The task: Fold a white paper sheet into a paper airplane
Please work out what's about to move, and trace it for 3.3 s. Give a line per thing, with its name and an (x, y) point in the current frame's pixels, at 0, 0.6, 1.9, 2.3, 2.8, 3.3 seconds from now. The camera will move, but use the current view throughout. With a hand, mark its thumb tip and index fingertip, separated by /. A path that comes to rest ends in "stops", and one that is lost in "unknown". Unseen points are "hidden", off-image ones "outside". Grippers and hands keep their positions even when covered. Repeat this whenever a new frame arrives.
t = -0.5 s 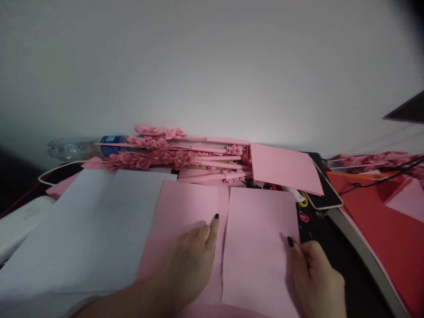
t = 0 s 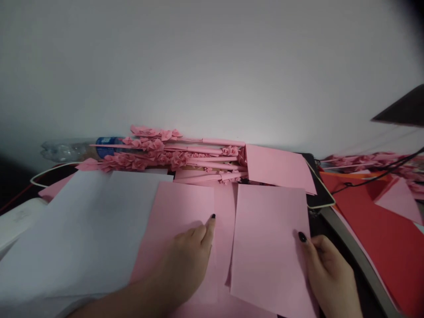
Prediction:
pink paper half-sheets: (272, 247) (252, 234) (193, 231) (218, 183) (210, 200) (180, 185)
small pink paper scrap: hidden hidden (254, 262) (254, 262) (254, 262) (252, 243)
left hand: (196, 244)/(213, 221) (220, 267)/(201, 288) (171, 200)/(176, 181) (185, 171)/(191, 159) (197, 211)/(204, 207) (170, 192)/(175, 186)
right hand: (303, 240)/(307, 255) (287, 219)/(291, 237) (224, 216)/(225, 223) (260, 192)/(268, 214) (244, 211)/(239, 212) (257, 250)/(250, 241)

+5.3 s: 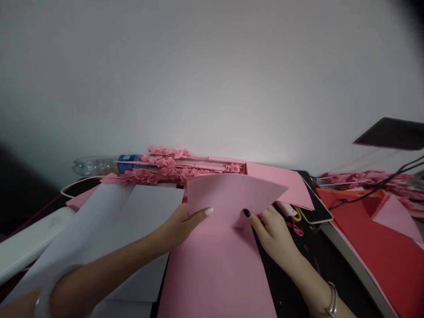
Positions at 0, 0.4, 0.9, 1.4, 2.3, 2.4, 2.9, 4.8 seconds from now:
pink paper half-sheets: (225, 200) (226, 202) (244, 212) (232, 258) (227, 289) stops
white paper sheet: (139, 231) (139, 231) (139, 231) (139, 231) (125, 247) (119, 246) (225, 234) (224, 231)
left hand: (211, 207)/(215, 216) (211, 204)/(219, 217) (210, 258)/(205, 259) (161, 216)/(161, 213) (136, 205)/(136, 206) (136, 204)/(141, 202) (172, 198)/(166, 175) (214, 199)/(211, 211)
right hand: (247, 210)/(249, 221) (246, 205)/(238, 204) (263, 206)/(255, 201) (248, 232)/(239, 232) (232, 216)/(229, 217) (231, 216)/(228, 217) (247, 206)/(242, 212) (230, 201)/(223, 209)

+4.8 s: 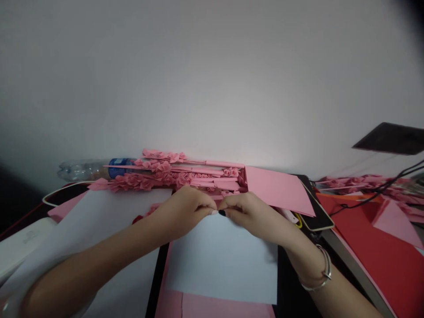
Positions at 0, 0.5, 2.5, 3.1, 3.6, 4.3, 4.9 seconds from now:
white paper sheet: (224, 256) (211, 249) (226, 219) (231, 231) (211, 270) (211, 258) (208, 248)
left hand: (212, 208)/(209, 222) (202, 203)/(193, 216) unknown
right hand: (229, 210)/(222, 220) (261, 210)/(259, 219) (261, 211)/(261, 186) (276, 213)/(280, 224) (244, 223)/(246, 230) (241, 212)/(236, 224) (246, 214)/(237, 211)

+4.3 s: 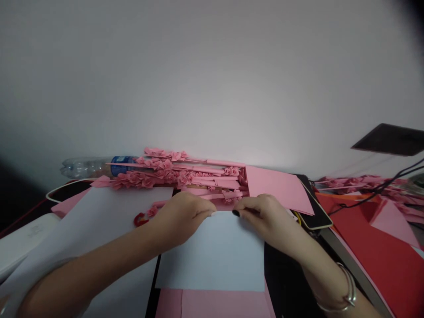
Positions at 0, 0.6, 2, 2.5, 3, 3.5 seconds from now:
white paper sheet: (213, 252) (211, 241) (240, 249) (237, 258) (224, 228) (222, 235)
left hand: (208, 209)/(198, 227) (205, 205)/(208, 217) (199, 206)/(205, 180) (201, 211)/(207, 205) (191, 201)/(191, 193) (195, 221)/(196, 194)
right hand: (242, 210)/(237, 221) (247, 211)/(238, 208) (264, 207)/(259, 204) (260, 214)/(254, 211) (264, 208)/(254, 208) (257, 221)/(254, 200)

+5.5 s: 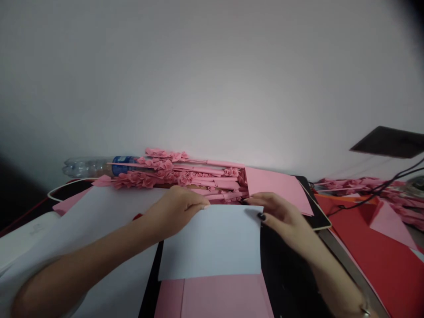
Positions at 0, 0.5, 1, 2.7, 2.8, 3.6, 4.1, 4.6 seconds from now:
white paper sheet: (213, 242) (235, 236) (249, 232) (223, 227) (222, 232) (225, 269) (216, 262) (211, 254)
left hand: (203, 203)/(197, 219) (208, 202)/(208, 213) (190, 191)/(194, 185) (193, 214)/(192, 195) (195, 217)/(193, 196) (208, 214)/(205, 217) (208, 216)/(209, 230) (206, 210)/(210, 221)
right hand: (261, 209)/(255, 201) (269, 209)/(262, 210) (281, 201)/(280, 201) (264, 219)/(262, 197) (263, 223)/(259, 201) (259, 236)/(259, 249) (238, 222)/(236, 233) (245, 215)/(238, 223)

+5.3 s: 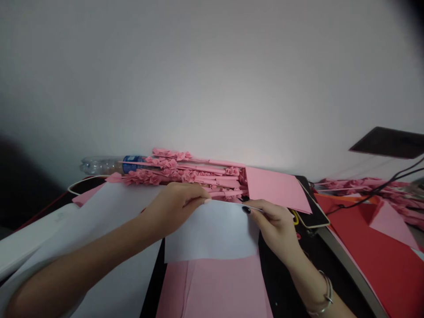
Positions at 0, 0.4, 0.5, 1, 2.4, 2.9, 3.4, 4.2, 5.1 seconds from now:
white paper sheet: (213, 231) (234, 222) (237, 223) (231, 228) (219, 264) (211, 261) (215, 264) (208, 266) (207, 272)
left hand: (206, 197)/(209, 205) (190, 191)/(192, 195) (184, 187)/(186, 192) (194, 187)/(201, 177) (197, 206)/(198, 208) (202, 220)/(192, 225) unknown
right hand: (249, 208)/(240, 208) (274, 205)/(266, 202) (280, 203)/(274, 200) (266, 201)/(264, 200) (248, 227)/(246, 225) (249, 211)/(242, 214) (252, 225)/(247, 232) (252, 215)/(256, 224) (253, 230)/(254, 235)

